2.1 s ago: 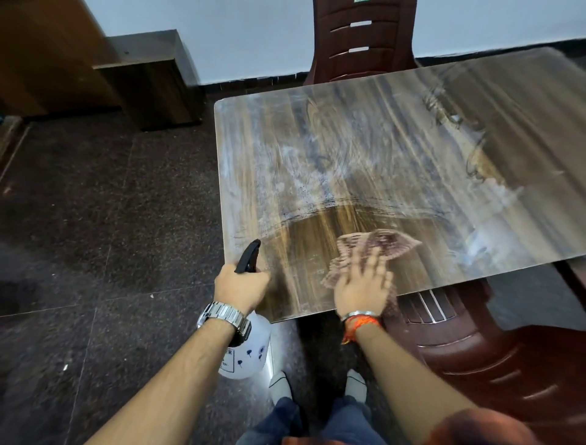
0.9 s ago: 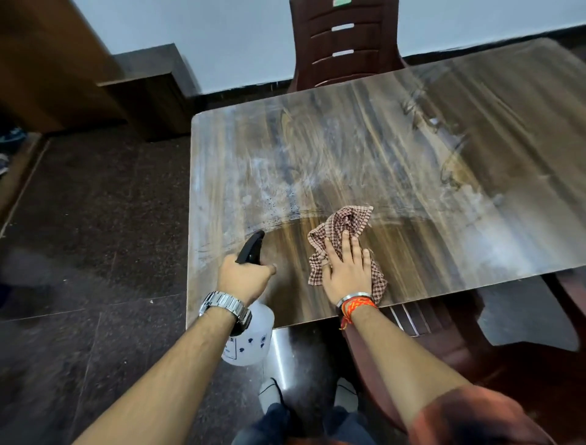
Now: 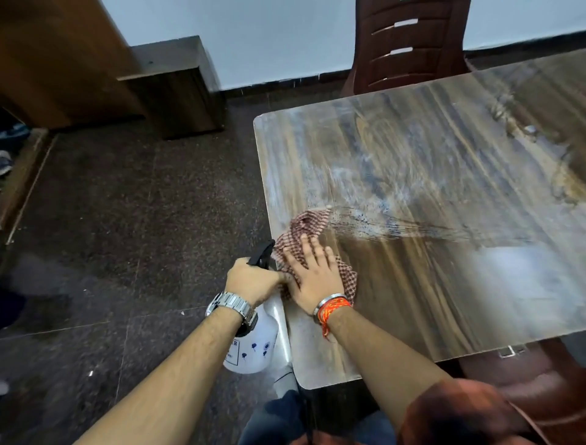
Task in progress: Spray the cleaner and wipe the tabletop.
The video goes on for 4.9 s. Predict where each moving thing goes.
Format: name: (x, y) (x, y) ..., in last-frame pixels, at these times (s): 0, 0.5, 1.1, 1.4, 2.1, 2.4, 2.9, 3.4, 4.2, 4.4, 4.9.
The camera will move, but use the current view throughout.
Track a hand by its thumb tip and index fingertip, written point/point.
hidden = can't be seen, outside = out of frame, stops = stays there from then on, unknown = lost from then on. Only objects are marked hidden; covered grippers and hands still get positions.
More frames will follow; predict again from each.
white spray bottle with black trigger: (252, 332) (271, 311) (360, 270) (404, 266) (482, 241) (505, 237) (497, 220) (422, 224) (258, 286) (234, 283) (232, 223)
red and white checkered cloth: (309, 243) (400, 213) (384, 258) (548, 196) outside outside outside (430, 228) (350, 255) (327, 253) (337, 226)
left hand: (285, 275)/(271, 278) (308, 260)/(295, 262) (386, 219)/(379, 213) (429, 219)/(419, 224) (523, 202)/(513, 204) (553, 201)/(539, 200) (537, 186)/(526, 179) (442, 178)/(439, 175) (301, 242)/(290, 234) (267, 238)/(261, 235) (273, 193)/(267, 189)
right hand: (290, 276)/(288, 252) (389, 227)/(393, 207) (352, 283)/(339, 260) (533, 208)/(536, 191) (582, 230)/outside outside outside (395, 240)/(386, 216) (327, 277)/(331, 258) (305, 273)/(312, 253) (308, 228)/(326, 216)

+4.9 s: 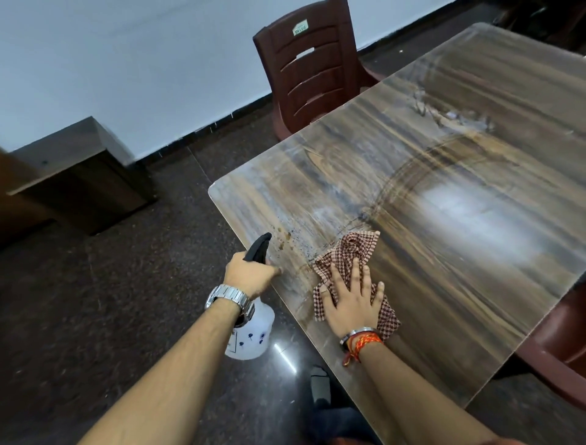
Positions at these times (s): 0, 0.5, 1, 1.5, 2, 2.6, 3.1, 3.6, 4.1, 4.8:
white spray bottle with black trigger: (251, 324) (206, 282) (135, 237) (156, 223) (193, 177) (208, 150) (215, 139) (255, 116) (287, 102) (330, 77)
red and white checkered cloth: (351, 271) (328, 250) (230, 185) (325, 282) (287, 218) (276, 189) (273, 186) (294, 181) (324, 155) (390, 98)
left hand: (279, 269)/(271, 268) (241, 239)/(231, 239) (179, 204)/(173, 204) (200, 200)/(193, 198) (231, 166)/(227, 162) (243, 148)/(241, 145) (245, 143)/(245, 142) (286, 120)/(284, 114) (316, 110)/(315, 101) (368, 74)/(361, 76)
right hand: (324, 286)/(334, 265) (300, 252)/(316, 239) (213, 196)/(222, 185) (305, 268)/(328, 273) (264, 210)/(283, 212) (260, 180)/(278, 181) (259, 176)/(276, 180) (287, 163)/(301, 177) (316, 140)/(330, 149) (373, 94)/(388, 93)

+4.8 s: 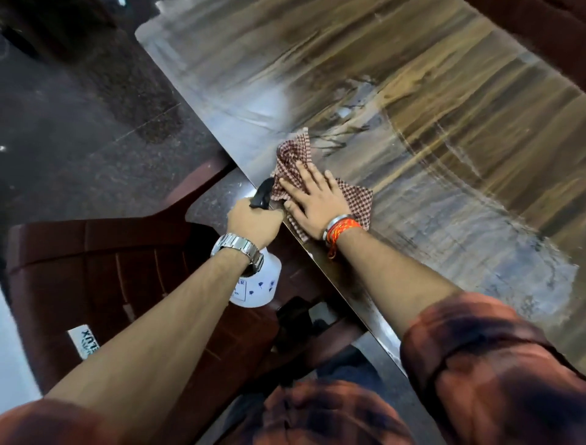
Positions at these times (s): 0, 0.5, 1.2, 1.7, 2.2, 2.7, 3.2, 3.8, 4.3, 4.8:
white spray bottle with black trigger: (257, 275) (267, 217) (261, 243) (283, 269) (284, 283) (291, 314) (323, 334) (366, 346) (350, 359) (268, 351)
red and white checkered cloth: (307, 179) (389, 98) (408, 153) (358, 228) (445, 229) (511, 370) (402, 299) (568, 271) (577, 254) (356, 264)
left hand: (277, 206)/(273, 217) (280, 162)/(276, 158) (285, 184)/(278, 192) (323, 220)/(317, 221) (335, 241)/(323, 240) (350, 277)/(338, 279) (388, 298)/(378, 297) (414, 292)/(410, 292) (396, 293)/(389, 301) (321, 286)/(309, 289)
right hand: (289, 203)/(285, 180) (370, 111)/(376, 93) (390, 168)/(392, 153) (338, 239)/(331, 221) (414, 243)/(421, 222) (473, 361)/(495, 346) (371, 312)/(374, 288) (528, 268)/(539, 249) (541, 256)/(551, 238) (337, 279)/(329, 263)

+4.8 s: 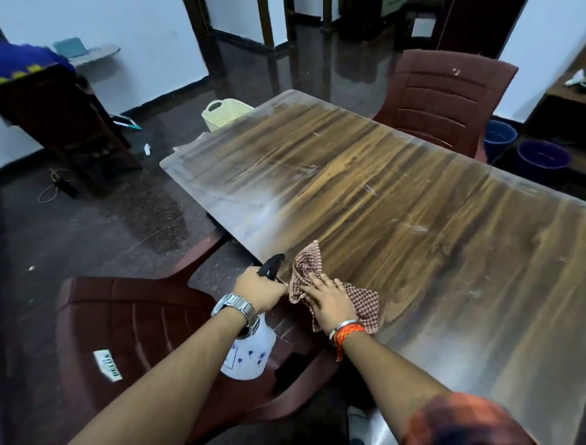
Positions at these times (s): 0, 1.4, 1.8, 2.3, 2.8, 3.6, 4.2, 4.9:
white spray bottle with black trigger: (249, 345) (125, 232) (112, 208) (111, 179) (141, 146) (184, 113) (219, 95) (244, 97)
red and white checkered cloth: (320, 284) (244, 203) (247, 198) (185, 166) (189, 148) (234, 119) (265, 109) (310, 99)
left hand: (286, 288)/(276, 291) (166, 205)/(157, 201) (146, 188)/(146, 187) (142, 162)/(140, 162) (167, 131)/(167, 132) (208, 104)/(206, 103) (246, 86)/(241, 82) (267, 90)/(266, 91)
right hand: (306, 296)/(302, 291) (236, 210)/(247, 205) (227, 205)/(246, 203) (178, 175)/(187, 169) (174, 161)/(181, 156) (222, 123)/(235, 120) (254, 112)/(267, 110) (306, 98)/(317, 95)

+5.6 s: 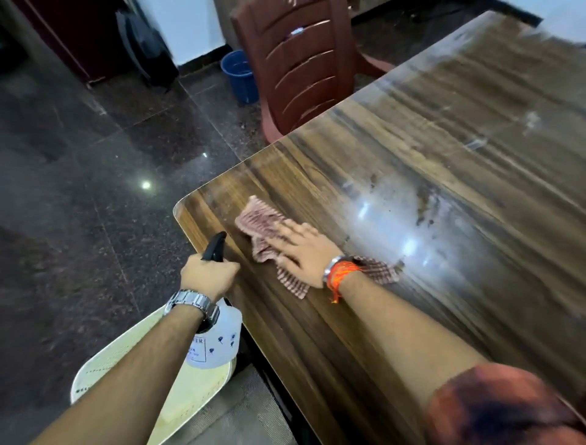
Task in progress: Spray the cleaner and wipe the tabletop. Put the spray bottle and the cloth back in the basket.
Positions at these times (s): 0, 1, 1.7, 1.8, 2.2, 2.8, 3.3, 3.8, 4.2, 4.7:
white spray bottle with black trigger: (215, 330) (226, 419) outside outside outside outside (134, 395) (147, 382) (141, 381) (133, 386)
red and white checkered cloth: (275, 240) (314, 375) (270, 374) (254, 382) (217, 415) (146, 386) (179, 345) (188, 342) (183, 347) (193, 348)
brown woven placemat: (243, 413) (243, 413) (243, 413) (243, 413) (243, 413) (243, 413) (243, 413) (243, 413) (243, 413) (240, 430)
left hand: (231, 265)/(225, 270) (254, 386)/(248, 387) outside outside outside outside (103, 419)/(83, 409) (117, 412)/(101, 381) (110, 426)/(87, 389) outside
right hand: (280, 256)/(272, 237) (315, 402)/(306, 394) outside/(250, 428) outside/(230, 444) outside outside (162, 379)/(156, 369) (174, 386)/(174, 366) (166, 391)/(170, 360) outside/(227, 435)

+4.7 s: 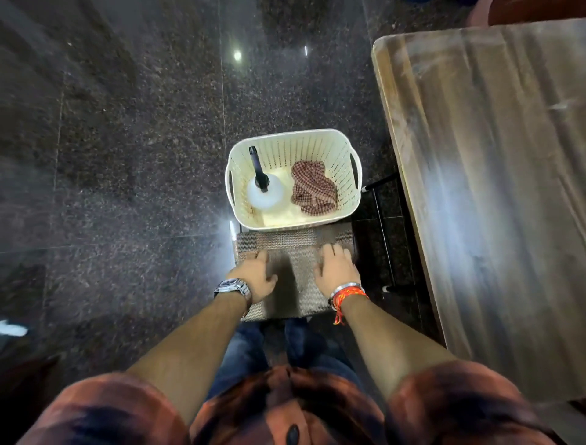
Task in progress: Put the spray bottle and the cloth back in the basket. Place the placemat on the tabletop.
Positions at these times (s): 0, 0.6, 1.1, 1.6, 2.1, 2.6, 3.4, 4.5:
brown woven placemat: (296, 273) (296, 268) (308, 273) (497, 291) outside outside outside outside
left hand: (275, 275)/(265, 261) (267, 300)/(238, 282) (313, 291)/(311, 281) (572, 284)/(574, 259) outside outside outside outside
right hand: (316, 264)/(323, 257) (341, 284)/(361, 272) (338, 284)/(353, 269) outside outside outside outside outside

